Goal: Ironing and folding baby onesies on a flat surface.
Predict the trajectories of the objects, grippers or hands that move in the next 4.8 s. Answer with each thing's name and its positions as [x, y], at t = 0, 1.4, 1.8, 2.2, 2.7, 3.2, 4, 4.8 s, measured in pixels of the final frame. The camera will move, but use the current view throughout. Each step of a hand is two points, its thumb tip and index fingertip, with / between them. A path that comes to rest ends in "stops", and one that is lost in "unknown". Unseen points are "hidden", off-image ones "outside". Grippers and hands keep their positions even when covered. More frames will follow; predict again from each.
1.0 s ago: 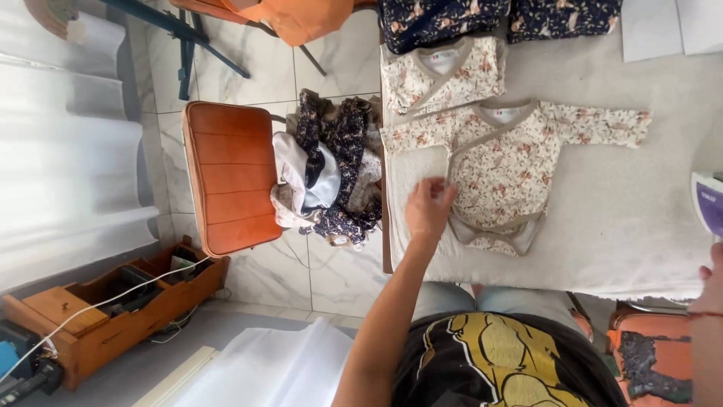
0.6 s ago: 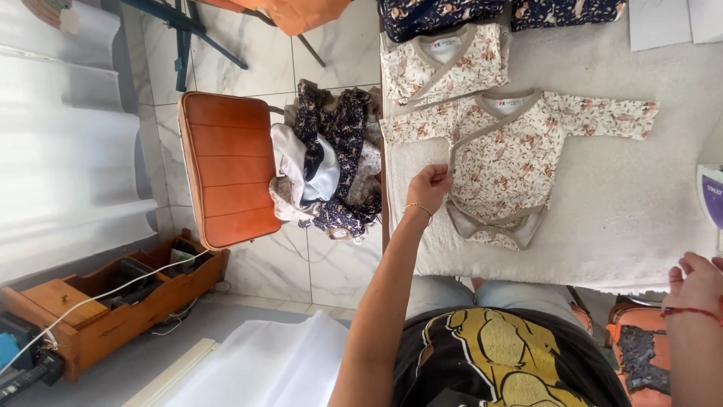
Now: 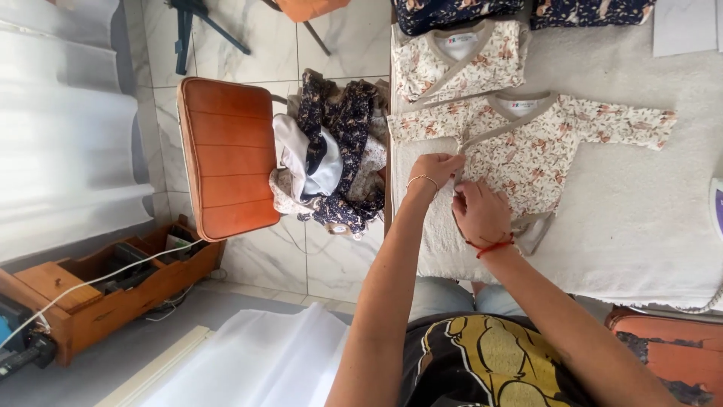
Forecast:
cream floral long-sleeved baby onesie: [520, 164] [505, 192] [496, 189] [499, 188] [497, 188] [498, 191] [493, 211] [493, 215]
left hand: [461, 164]/[458, 168] [361, 243]/[361, 257] [483, 267]/[500, 260] [487, 265]/[509, 252] [441, 243]/[451, 240] [462, 218]/[463, 193] [443, 185]/[452, 169] [438, 191]/[438, 185]
right hand: [455, 195]/[459, 190] [706, 270]/[681, 260] [639, 270]/[604, 273] [571, 271]/[551, 277] [513, 271]/[495, 268] [520, 244]/[513, 221] [553, 193]/[532, 200] [556, 192]/[517, 180]

